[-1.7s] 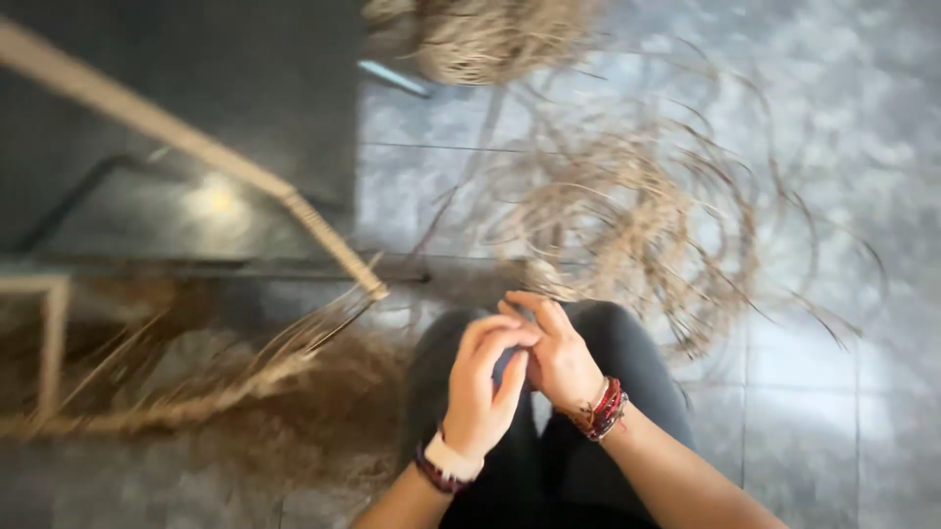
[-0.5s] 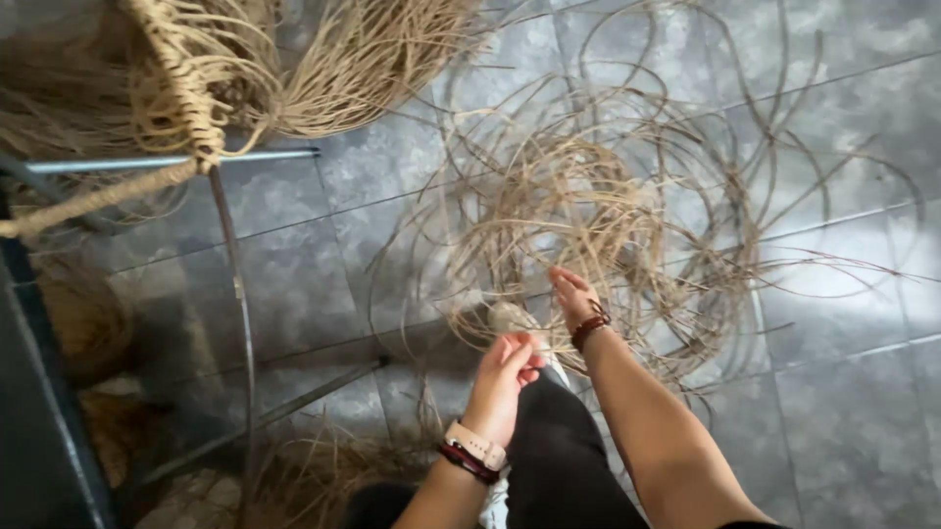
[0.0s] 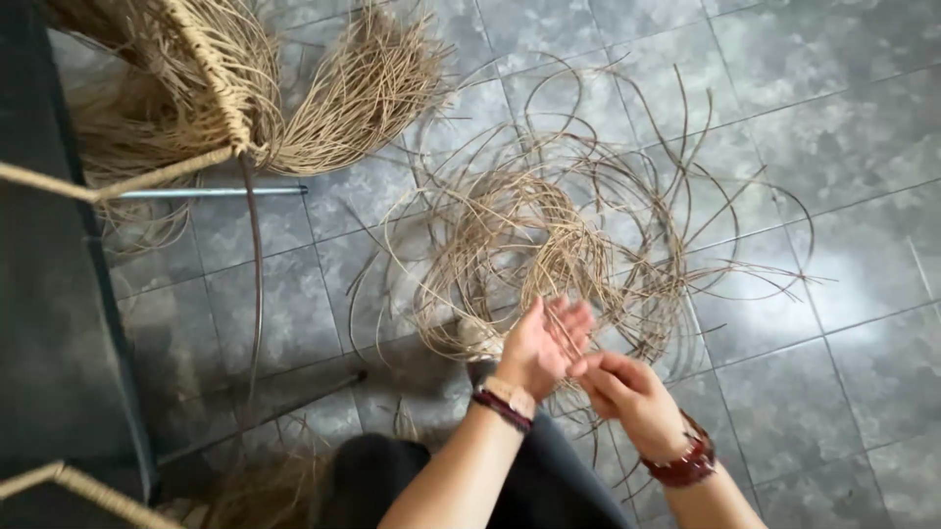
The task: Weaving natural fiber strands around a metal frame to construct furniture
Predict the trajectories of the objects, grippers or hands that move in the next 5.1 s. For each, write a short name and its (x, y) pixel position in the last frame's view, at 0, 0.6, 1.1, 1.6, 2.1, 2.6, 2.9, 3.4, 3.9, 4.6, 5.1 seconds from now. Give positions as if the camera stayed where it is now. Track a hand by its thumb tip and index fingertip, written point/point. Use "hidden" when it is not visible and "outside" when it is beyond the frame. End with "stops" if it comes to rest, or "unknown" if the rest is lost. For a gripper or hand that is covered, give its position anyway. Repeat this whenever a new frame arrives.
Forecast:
long tan fiber strand: (568, 341) (636, 358) (660, 479) (680, 470) (649, 477) (661, 360) (658, 475) (639, 452) (676, 478) (626, 437) (641, 419)
left hand: (537, 296)/(564, 306) (651, 528)/(646, 524) (564, 337)/(598, 349) (688, 521)/(707, 518) (600, 365)/(639, 371) (712, 514)/outside (595, 372)/(624, 385) (650, 442)/(671, 444) (716, 512)/outside (655, 463)/(678, 474) (588, 490)/(617, 448)
right hand: (589, 368)/(577, 376) (682, 345)/(634, 346) outside (671, 373)/(639, 380) outside/(706, 528) (657, 352)/(637, 370) (710, 513)/outside (654, 412)/(647, 447) (652, 416)/(625, 383) (672, 460)/(641, 422) (657, 449)/(630, 443)

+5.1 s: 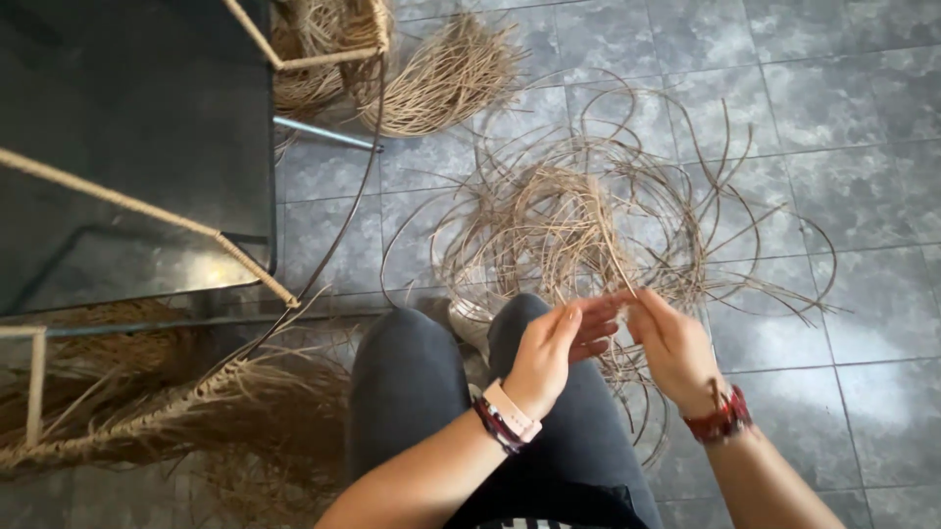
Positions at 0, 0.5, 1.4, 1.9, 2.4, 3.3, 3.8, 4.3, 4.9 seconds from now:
long tan fiber strand: (626, 285) (593, 343) (442, 362) (368, 387) (351, 393) (357, 383) (256, 335) (334, 338) (318, 318)
left hand: (577, 311)/(604, 302) (569, 299)/(600, 306) (330, 411)/(317, 417) (283, 460)/(284, 467) (294, 457)/(275, 455) (264, 442)/(257, 458) (245, 420)/(249, 398) (363, 333)/(364, 336) (315, 309)/(305, 311)
right hand: (635, 305)/(615, 307) (624, 374)/(595, 384) (586, 337)/(604, 349) (466, 360)/(491, 361) (437, 363)/(460, 360) (457, 347)/(477, 344) (312, 292)/(301, 289) (325, 338)/(305, 307) (341, 326)/(336, 323)

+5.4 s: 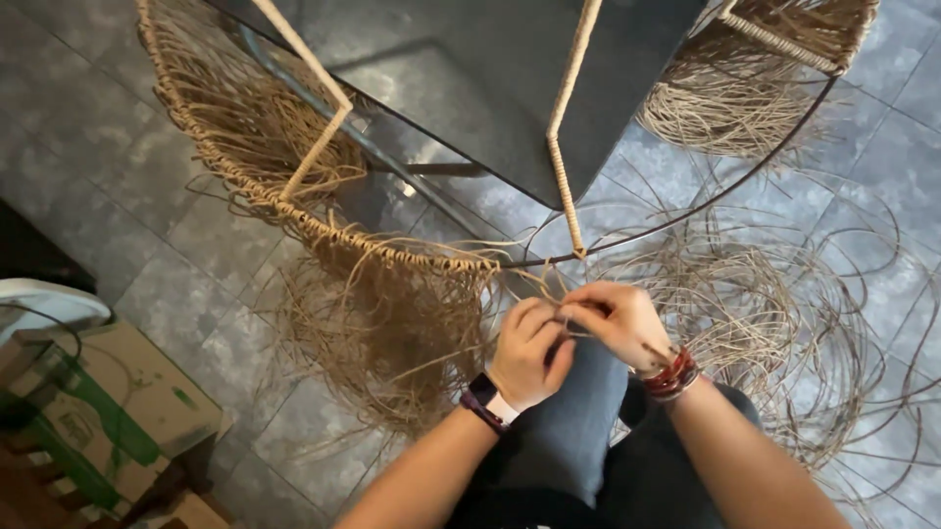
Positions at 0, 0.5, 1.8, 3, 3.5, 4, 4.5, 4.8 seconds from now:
long tan fiber strand: (553, 291) (543, 313) (507, 314) (510, 291) (513, 285) (513, 279) (509, 301) (511, 277)
left hand: (567, 337)/(562, 340) (560, 357)/(563, 377) (502, 388)/(490, 395) (513, 303)/(509, 297) (495, 225)/(495, 229) (498, 200)/(493, 206) (502, 348)/(510, 366) (497, 324)/(518, 293)
right hand: (564, 311)/(562, 305) (551, 304)/(554, 299) (523, 306)/(515, 305) (518, 318)/(513, 324) (528, 324)/(531, 334) (535, 338)/(535, 347) (530, 359)/(533, 355) (509, 273)/(508, 265)

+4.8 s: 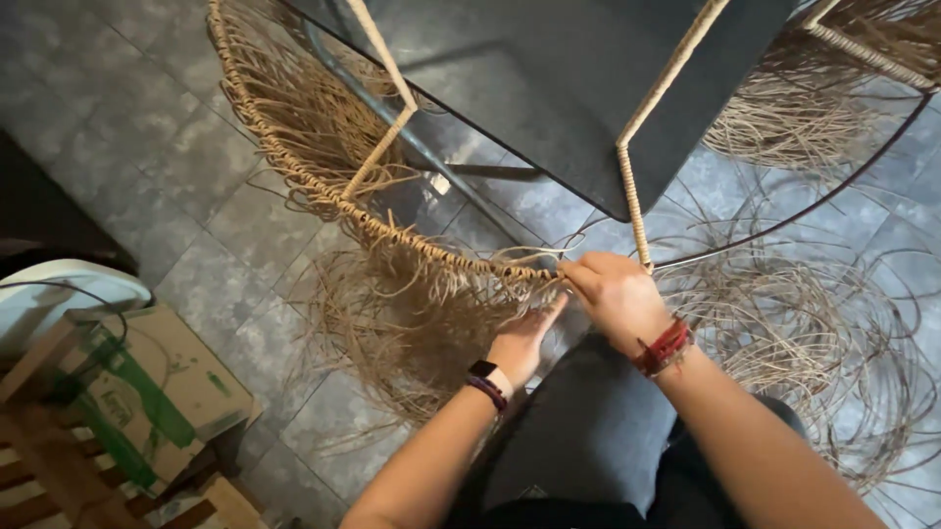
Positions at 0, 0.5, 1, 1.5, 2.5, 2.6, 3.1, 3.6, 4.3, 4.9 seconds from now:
long tan fiber strand: hidden hidden hidden hidden (917, 482) (914, 514) outside outside outside outside
left hand: (542, 332)/(567, 302) (643, 384)/(658, 387) (837, 396)/(841, 399) (806, 402)/(813, 407) (928, 498)/(931, 527) (920, 502)/outside outside outside outside outside
right hand: (566, 283)/(565, 274) (697, 357)/(690, 335) (824, 424)/(819, 409) (799, 421)/(790, 423) outside outside outside/(936, 522) outside outside outside

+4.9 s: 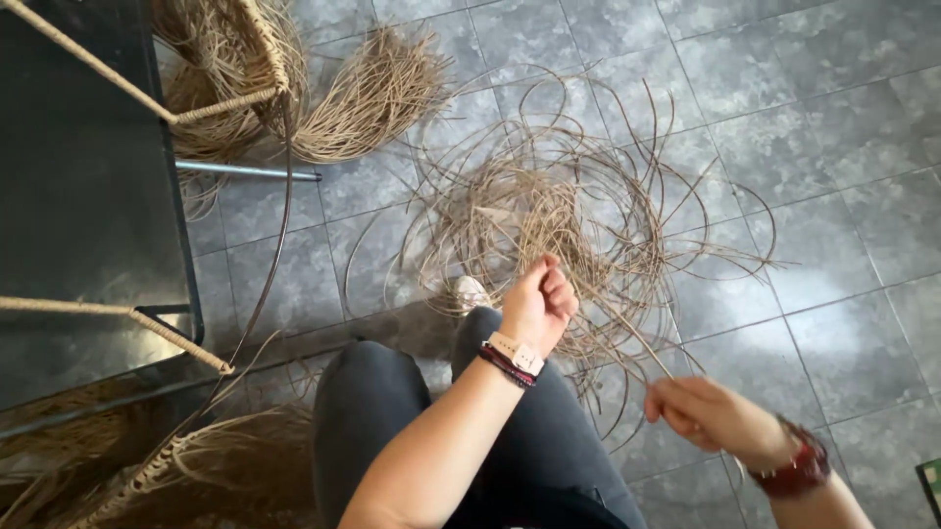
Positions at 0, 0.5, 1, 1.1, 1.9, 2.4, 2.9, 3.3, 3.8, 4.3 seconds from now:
long tan fiber strand: (632, 335) (578, 340) (548, 281) (548, 299) (480, 296) (458, 376) (476, 376) (416, 374) (340, 417) (312, 443)
left hand: (556, 267)/(562, 264) (546, 284)/(567, 304) (571, 353)/(581, 372) (527, 307)/(536, 314) (464, 330)/(484, 309) (422, 348)/(459, 343) (419, 416)/(361, 367) (315, 432)/(303, 440) (272, 494)/(268, 481) (252, 526)/(239, 522)
right hand: (653, 376)/(647, 415) (606, 379)/(590, 395) (547, 290)/(533, 313) (559, 320)/(544, 335) (492, 320)/(486, 345) (483, 380)/(486, 415) (508, 378)/(513, 392) (556, 334)/(557, 344) (436, 385)/(449, 382) (404, 391)/(422, 385)

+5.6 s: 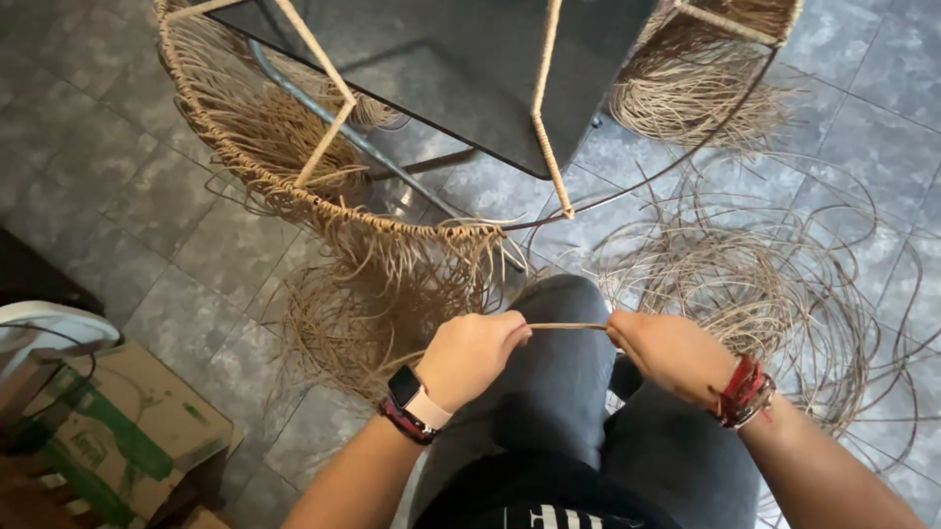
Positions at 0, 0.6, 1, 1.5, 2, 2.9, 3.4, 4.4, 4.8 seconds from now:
long tan fiber strand: (566, 326) (531, 231) (535, 256) (567, 264) (558, 252) (545, 270) (544, 279) (528, 277) (520, 283)
left hand: (527, 330)/(515, 340) (537, 275)/(540, 249) (549, 273)/(549, 271) (568, 264)/(568, 264) (552, 244)/(546, 236) (534, 292)/(539, 320) (574, 330)/(572, 345) (548, 315)/(549, 350) (531, 349)/(524, 368)
right hand: (613, 337)/(618, 336) (541, 209)/(536, 198) (545, 253)/(542, 213) (570, 292)/(572, 271) (573, 264)/(570, 263) (548, 277)/(550, 272) (552, 266)/(549, 265) (541, 267)/(539, 272) (535, 270)/(529, 273)

